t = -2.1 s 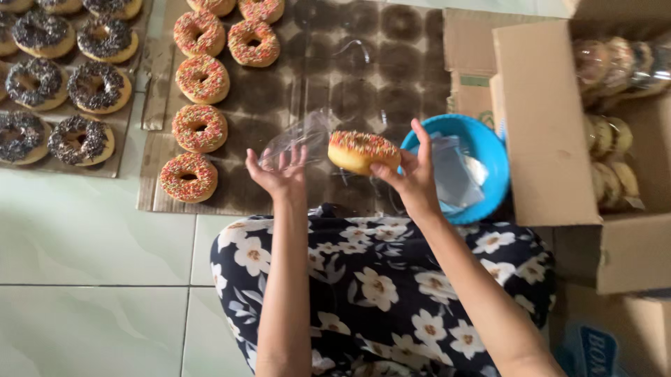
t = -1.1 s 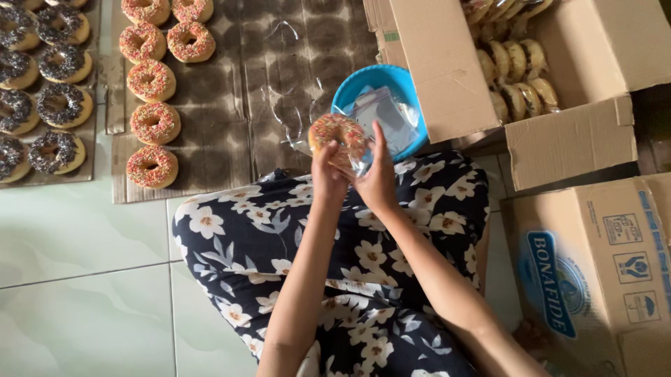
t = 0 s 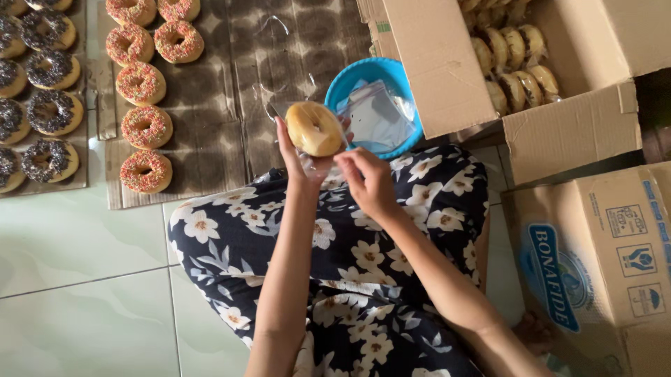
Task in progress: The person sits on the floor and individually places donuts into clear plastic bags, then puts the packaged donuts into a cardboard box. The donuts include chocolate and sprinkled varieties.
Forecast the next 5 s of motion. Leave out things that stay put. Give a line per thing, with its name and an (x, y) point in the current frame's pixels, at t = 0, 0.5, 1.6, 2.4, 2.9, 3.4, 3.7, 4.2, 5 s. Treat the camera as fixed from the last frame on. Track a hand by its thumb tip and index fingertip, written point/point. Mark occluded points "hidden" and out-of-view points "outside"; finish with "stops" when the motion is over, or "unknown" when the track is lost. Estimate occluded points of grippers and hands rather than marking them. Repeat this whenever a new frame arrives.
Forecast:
rainbow sprinkle donut: (315, 129) (322, 129) (339, 147) (344, 160) (344, 160) (345, 155) (354, 164) (357, 157) outside
clear plastic bag: (315, 136) (320, 136) (339, 147) (344, 152) (344, 155) (345, 154) (354, 163) (357, 155) outside
left hand: (274, 122)/(320, 108) (284, 117)/(326, 110) (309, 133)/(323, 137) (314, 132)/(316, 134) (312, 130)/(313, 133) (314, 132)/(312, 135) (307, 130)/(305, 137) (317, 127)/(334, 122) (358, 126)/(354, 113)
right hand: (337, 157)/(334, 157) (328, 180)/(331, 177) (358, 140)/(360, 141) (377, 145)/(377, 140) (375, 145)/(370, 144) (379, 139)/(370, 136) (382, 128)/(377, 131) (392, 123)/(387, 121) outside

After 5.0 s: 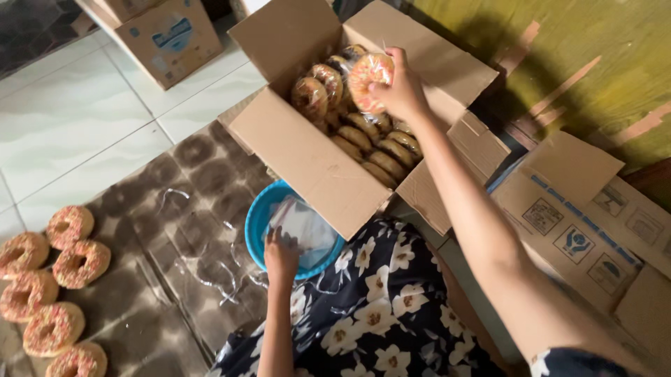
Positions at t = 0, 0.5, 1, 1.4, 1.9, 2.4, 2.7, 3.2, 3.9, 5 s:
rainbow sprinkle donut: (370, 82) (376, 91) (392, 95) stops
clear plastic bag: (370, 81) (376, 91) (392, 95) stops
clear plastic bag: hidden hidden (287, 218) (278, 251) (279, 289) (277, 271) (275, 260) (253, 274) (186, 274) (167, 286)
left hand: (292, 238)/(283, 228) (296, 235)/(297, 235) (287, 236)/(288, 235) (278, 285)/(257, 272) (273, 262)/(278, 260) (313, 277)/(316, 270) (311, 289)/(293, 279) (219, 265)/(229, 247) (151, 278)/(170, 262) (135, 295)/(149, 278)
right hand: (372, 85)/(388, 55) (386, 74)/(381, 57) (322, 159)/(333, 162) (278, 251)/(279, 252) (281, 303)/(283, 285) (291, 295)/(287, 282) (280, 290)/(260, 257) (258, 325)/(252, 288) (103, 233)/(77, 191) (110, 223)/(80, 191)

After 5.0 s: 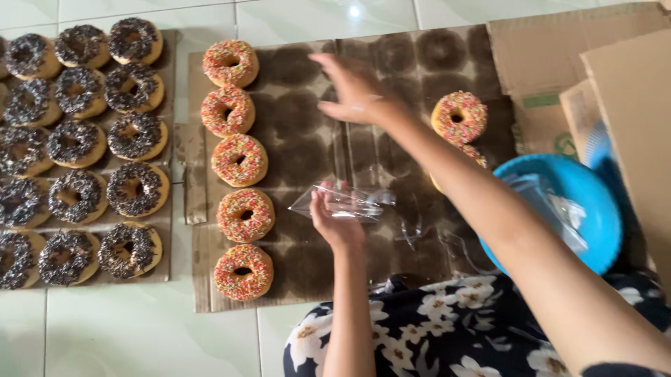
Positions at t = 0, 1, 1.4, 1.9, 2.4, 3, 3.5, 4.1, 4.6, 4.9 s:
rainbow sprinkle donut: (243, 272) (243, 272) (242, 273) (240, 274) (238, 275) (381, 219) (398, 239) (481, 294) (469, 292) (470, 290)
rainbow sprinkle donut: (245, 216) (245, 216) (244, 207) (350, 171) (350, 187) stops
rainbow sprinkle donut: (239, 160) (239, 160) (239, 151) (344, 121) (345, 140) stops
rainbow sprinkle donut: (228, 111) (405, 124) (394, 137) stops
rainbow sprinkle donut: (230, 63) (415, 66) (413, 91) stops
clear plastic bag: (341, 203) (327, 207) (213, 237) (210, 236) (254, 209) (293, 196) (321, 225) (411, 251) (452, 283) (460, 285)
left hand: (312, 196)/(324, 183) (294, 199)/(297, 186) (164, 258)/(179, 230) (163, 258)/(180, 230) (206, 216)/(231, 179) (246, 205)/(274, 184) (274, 240)/(307, 208) (401, 276)/(372, 220) (428, 280)/(447, 251) (415, 269)/(439, 247)
right hand: (323, 107)/(318, 55) (387, 120)/(369, 58) (242, 215)/(207, 160) (353, 166)/(317, 124) (277, 268)/(259, 247) (381, 263)/(412, 206) (415, 253)/(430, 211) (478, 313)/(537, 255) (472, 316)/(541, 266) (474, 319)/(543, 267)

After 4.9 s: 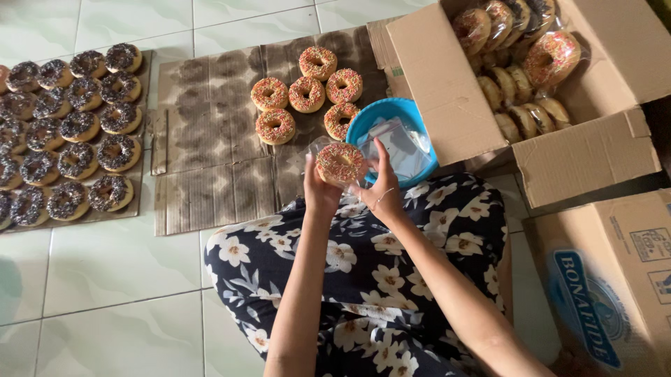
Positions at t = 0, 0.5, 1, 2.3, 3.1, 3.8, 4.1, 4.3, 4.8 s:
rainbow sprinkle donut: (341, 164) (340, 162) (323, 161) (313, 167) (314, 165) (318, 161) (314, 166) (280, 172) (314, 168)
clear plastic bag: (339, 167) (339, 168) (328, 165) (315, 169) (316, 168) (319, 166) (316, 174) (283, 173) (317, 169)
left hand: (309, 158)/(332, 151) (332, 169)/(339, 160) (324, 172)/(324, 162) (287, 162)/(315, 150) (285, 161)/(314, 148) (287, 159)/(308, 150) (286, 157)/(308, 150) (248, 177)/(278, 158) (285, 165)/(315, 148)
right hand: (348, 187)/(377, 139) (345, 186)/(375, 139) (381, 157)/(364, 166) (335, 176)/(322, 174) (336, 193)/(322, 182) (334, 203)/(336, 196) (323, 211)/(336, 215) (382, 218)/(395, 225) (342, 182)/(341, 165)

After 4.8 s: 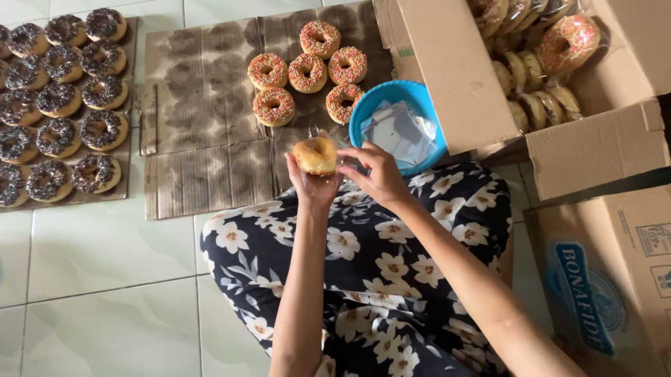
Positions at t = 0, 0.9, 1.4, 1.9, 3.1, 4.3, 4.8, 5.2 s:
rainbow sprinkle donut: (315, 156) (372, 179) (361, 174) (358, 166) (342, 151) (545, 41) stops
clear plastic bag: (317, 156) (372, 173) (362, 165) (358, 162) (342, 149) (545, 41) stops
left hand: (283, 151)/(315, 134) (342, 157)/(350, 152) (329, 146)/(331, 147) (327, 142)/(325, 145) (307, 140)/(323, 132) (350, 129)/(357, 127) (291, 175)/(272, 156) (312, 171)/(294, 147)
right hand: (344, 171)/(343, 153) (392, 146)/(386, 146) (389, 157)/(389, 153) (390, 152)/(379, 143) (406, 137)/(382, 151) (502, 25)/(492, 20) (340, 157)/(329, 140) (330, 178)/(325, 164)

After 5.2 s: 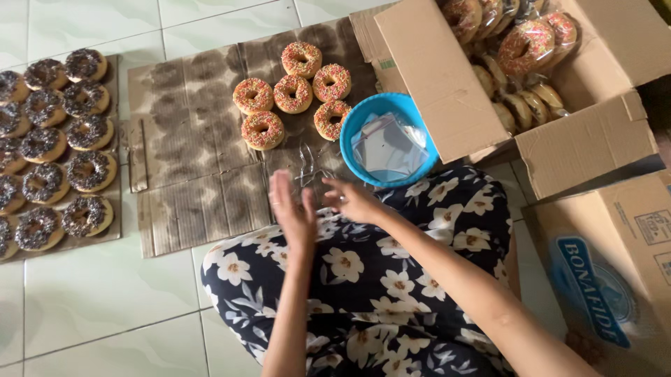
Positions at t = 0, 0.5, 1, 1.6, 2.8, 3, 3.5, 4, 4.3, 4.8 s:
clear plastic bag: hidden hidden hidden hidden (381, 167) (330, 193) (356, 209) (350, 216) (345, 196) (335, 174)
left hand: (312, 194)/(292, 173) (316, 205)/(310, 190) (315, 203)/(310, 196) (328, 193)/(326, 188) (326, 176)/(321, 183) (313, 181)/(307, 174) (334, 182)/(333, 186) (353, 199)/(344, 197) (346, 170)/(342, 165) (381, 185)/(380, 182)
right hand: (330, 199)/(323, 185) (382, 154)/(404, 129) (404, 136)/(407, 131) (397, 144)/(399, 142) (396, 154)/(394, 155) (396, 155)/(417, 136) (366, 166)/(362, 165) (356, 193)/(360, 186) (355, 196)/(358, 190) (337, 207)/(324, 174)

